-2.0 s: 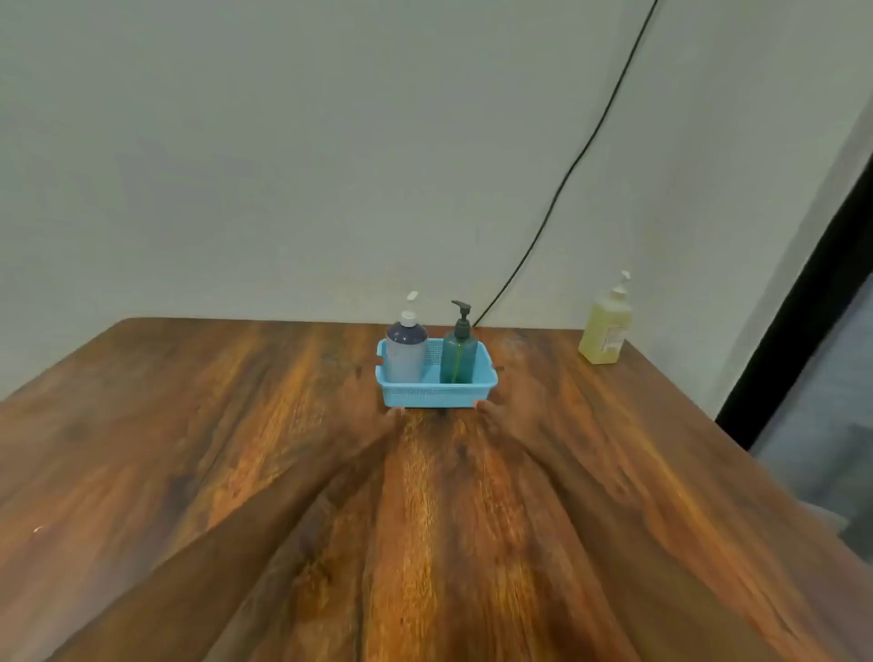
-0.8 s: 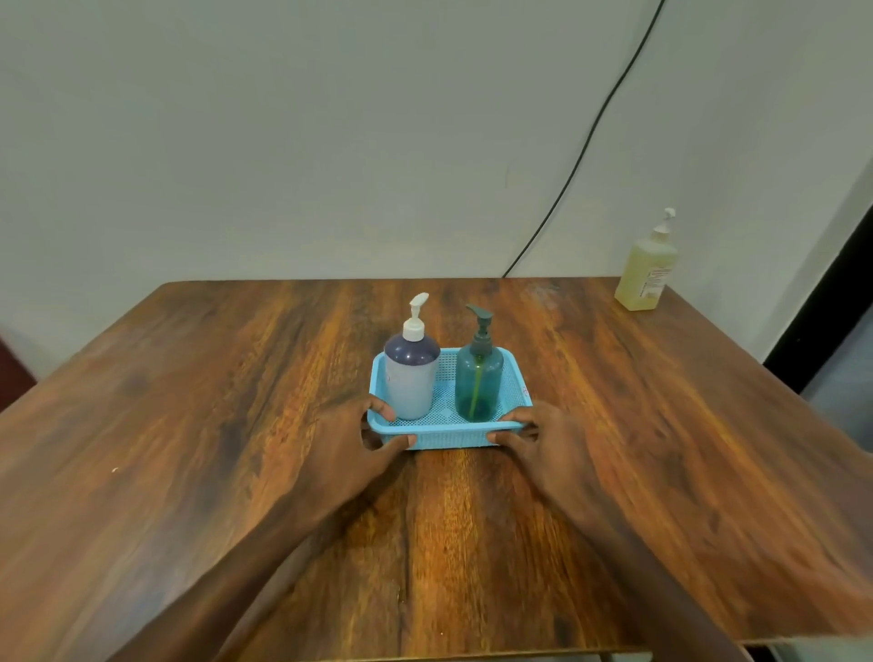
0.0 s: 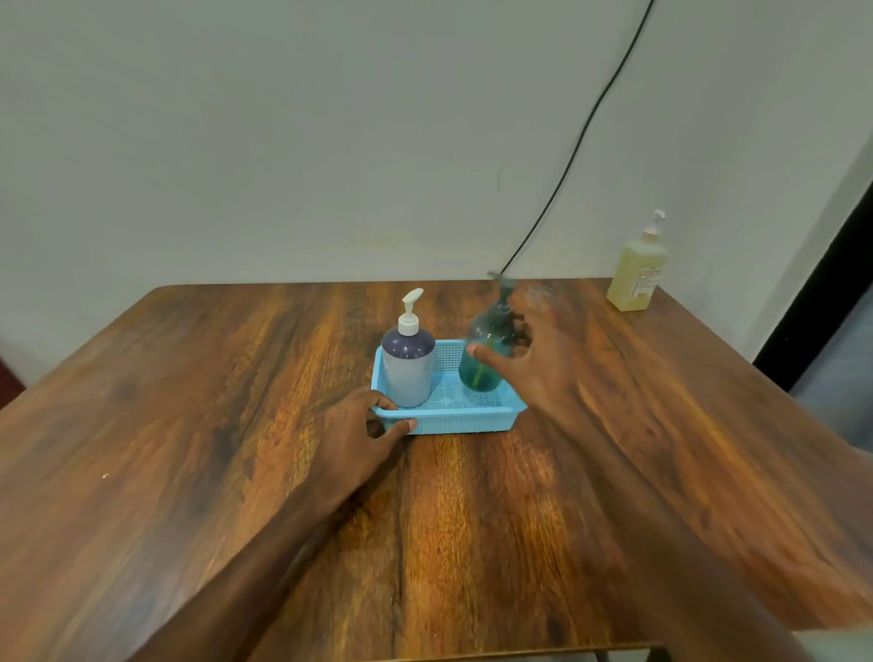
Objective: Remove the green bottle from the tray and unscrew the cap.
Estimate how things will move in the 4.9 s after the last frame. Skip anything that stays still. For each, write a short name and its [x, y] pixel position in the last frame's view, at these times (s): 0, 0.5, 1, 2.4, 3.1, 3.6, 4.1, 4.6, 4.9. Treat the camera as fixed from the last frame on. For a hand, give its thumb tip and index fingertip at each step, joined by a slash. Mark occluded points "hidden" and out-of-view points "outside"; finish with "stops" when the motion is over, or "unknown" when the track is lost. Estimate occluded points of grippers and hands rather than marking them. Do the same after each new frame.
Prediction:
dark green bottle: [488, 349] [592, 437] [553, 446] [546, 460] [544, 457] stops
green pump cap with yellow tube: [502, 302] [606, 383] [565, 402] [561, 407] [560, 405] [560, 404] [588, 364] [647, 355] [582, 457]
left hand: [414, 423]/[398, 410] [418, 450]/[391, 401] [561, 493]/[530, 406] [552, 483]/[563, 425] [557, 480]/[560, 417] stops
right hand: [471, 349]/[496, 319] [575, 441]/[607, 382] [526, 452]/[572, 410] [545, 421]/[556, 385] [547, 425]/[553, 387] [560, 416]/[559, 374] [583, 387]/[590, 340] [640, 366]/[647, 325] [571, 453]/[578, 437]

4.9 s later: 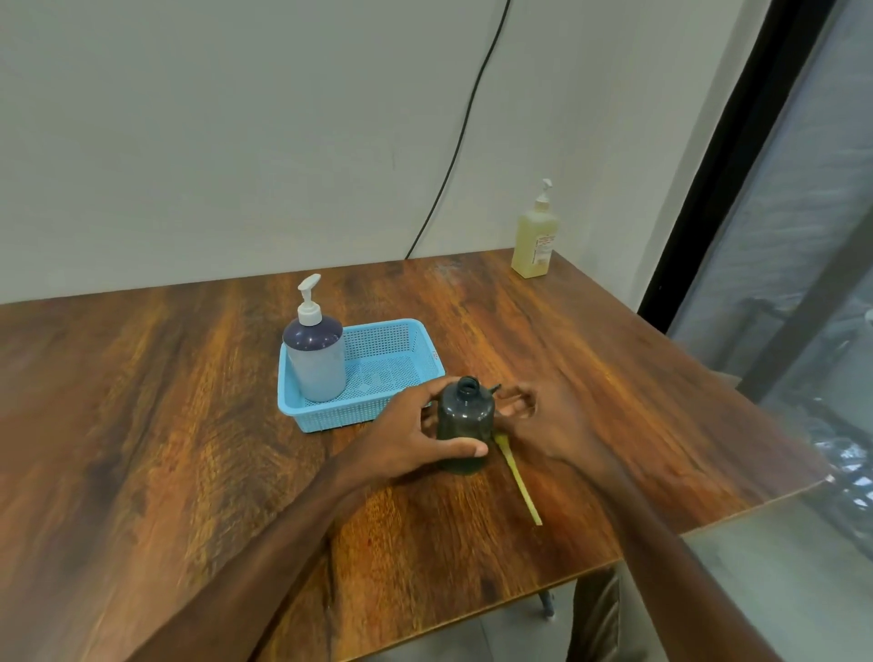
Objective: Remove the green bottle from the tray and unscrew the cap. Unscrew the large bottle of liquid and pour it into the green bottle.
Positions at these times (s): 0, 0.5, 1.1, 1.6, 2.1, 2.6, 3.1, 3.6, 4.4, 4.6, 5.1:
large bottle of yellow liquid: [535, 242] [535, 242] [535, 242] [535, 242] [535, 242] [537, 241] [541, 246] [570, 303] [589, 410] [591, 412] [605, 418]
white pump cap with tube: [543, 197] [543, 197] [543, 197] [543, 197] [543, 197] [545, 195] [555, 183] [601, 219] [618, 345] [621, 348] [636, 355]
left hand: [480, 451]/[471, 388] [488, 443]/[462, 361] [469, 340]/[469, 322] [506, 323]/[501, 305] [501, 338]/[499, 309] [498, 336]/[495, 304] [494, 331]/[486, 322] [486, 294]/[485, 294] [461, 392]/[450, 356] [478, 406]/[473, 367] [621, 493]/[573, 374]
right hand: [487, 419]/[493, 402] [493, 417]/[492, 416] [519, 394]/[519, 392] [531, 321]/[528, 317] [528, 265]/[547, 253] [523, 238]/[554, 232] [528, 245]/[557, 232] [555, 310]/[586, 270] [570, 414]/[617, 375] [572, 417]/[619, 379] [576, 420]/[629, 397]

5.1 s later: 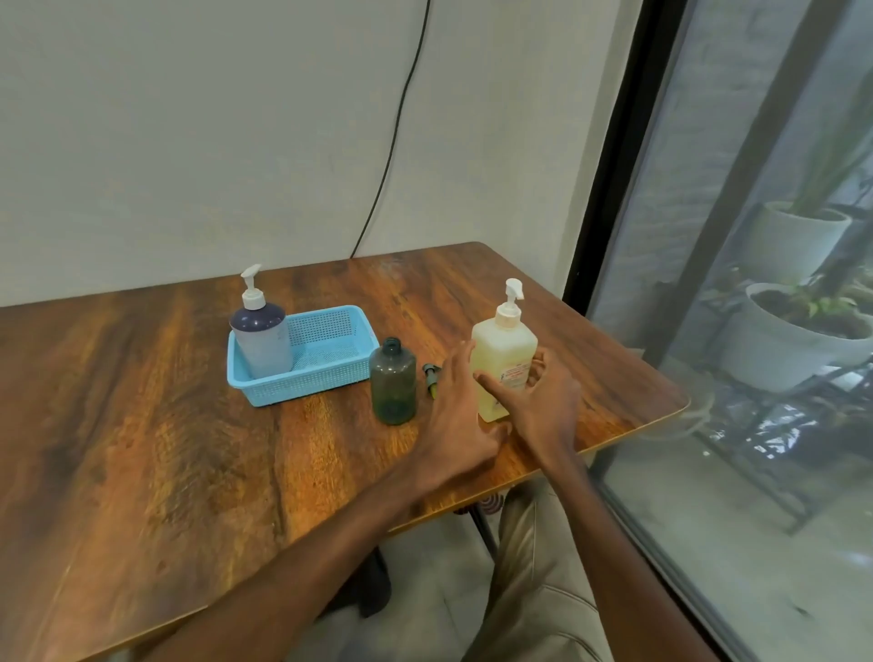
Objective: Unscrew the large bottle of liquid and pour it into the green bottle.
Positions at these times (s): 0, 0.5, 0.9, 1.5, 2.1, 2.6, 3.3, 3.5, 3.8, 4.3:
left hand: [517, 425]/[476, 334] [520, 389]/[487, 320] [520, 387]/[485, 313] [517, 391]/[485, 319] stops
right hand: [477, 368]/[524, 351] [498, 360]/[518, 342] [490, 309]/[505, 308] [493, 310]/[499, 300] [496, 326]/[511, 299] [491, 328]/[506, 297] [500, 327]/[512, 297] [509, 327]/[511, 295] [494, 329]/[510, 300] [492, 326]/[508, 296]

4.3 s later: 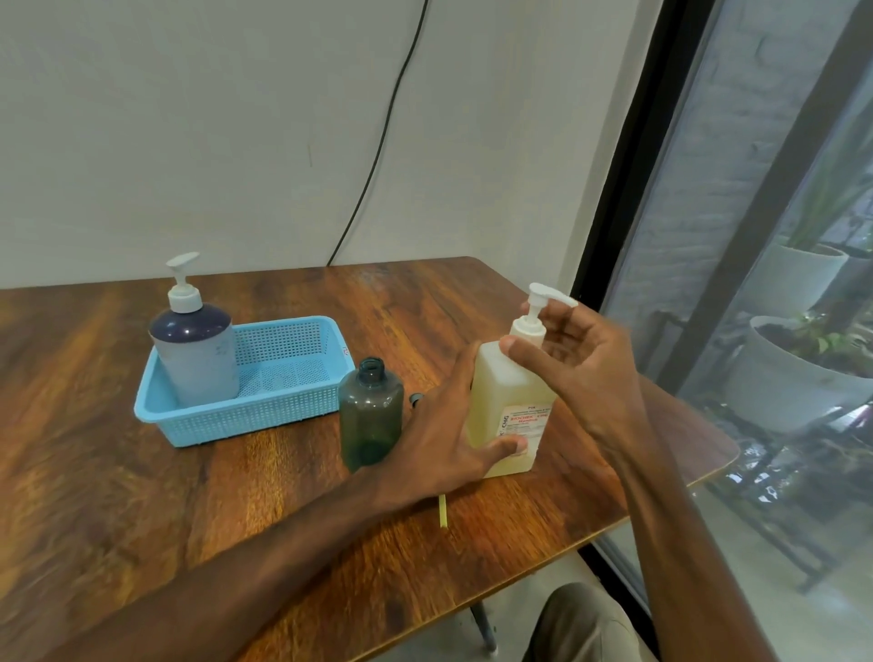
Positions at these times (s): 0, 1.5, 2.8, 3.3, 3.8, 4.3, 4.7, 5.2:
white pump cap with tube: [529, 325] [523, 322] [562, 217] [632, 116] [563, 427] [549, 445] [570, 492] [570, 492]
left hand: [529, 436]/[497, 338] [528, 436]/[499, 341] [523, 439]/[498, 342] [523, 440]/[499, 345] [524, 440]/[499, 345] [519, 441]/[495, 345] [517, 440]/[504, 348] [406, 432]/[352, 354]
right hand: [510, 346]/[529, 308] [522, 337]/[528, 302] [548, 229]/[564, 201] [612, 106]/[621, 96] [525, 365]/[520, 358] [531, 381]/[530, 383] [522, 433]/[524, 382] [470, 420]/[524, 363]

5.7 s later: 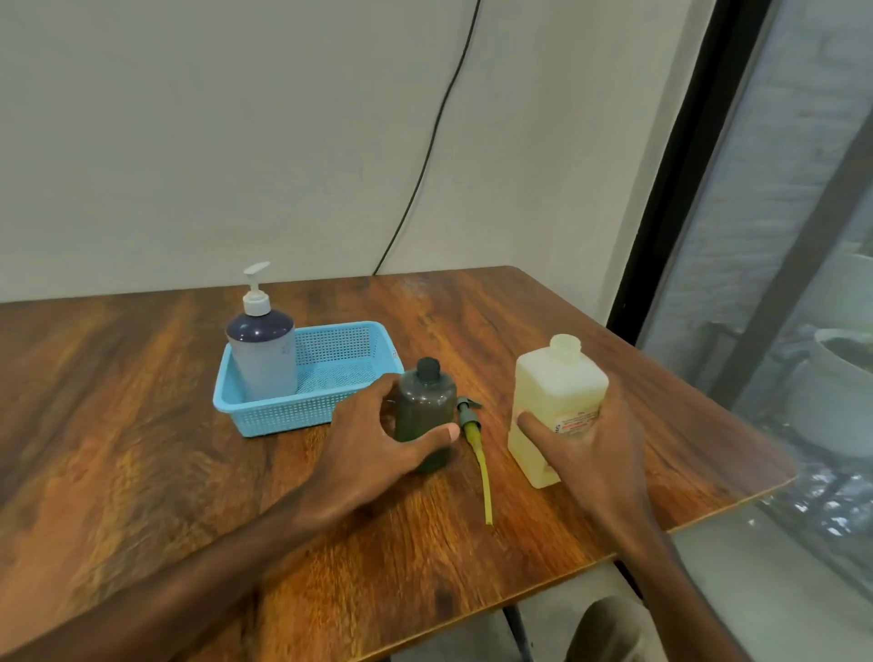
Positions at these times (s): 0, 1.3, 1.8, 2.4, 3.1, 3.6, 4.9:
large bottle of yellow liquid: [557, 412] [535, 409] [538, 413] [535, 415] [528, 403] [519, 388] [512, 380]
left hand: [461, 430]/[417, 369] [468, 461]/[441, 381] [465, 465]/[441, 377] [461, 468]/[438, 379] [455, 462]/[427, 377] [457, 457]/[423, 375] [460, 459]/[420, 379]
right hand: [521, 421]/[575, 366] [509, 463]/[533, 373] [522, 469]/[535, 375] [523, 468]/[529, 376] [522, 454]/[522, 362] [515, 436]/[505, 343] [508, 424]/[496, 335]

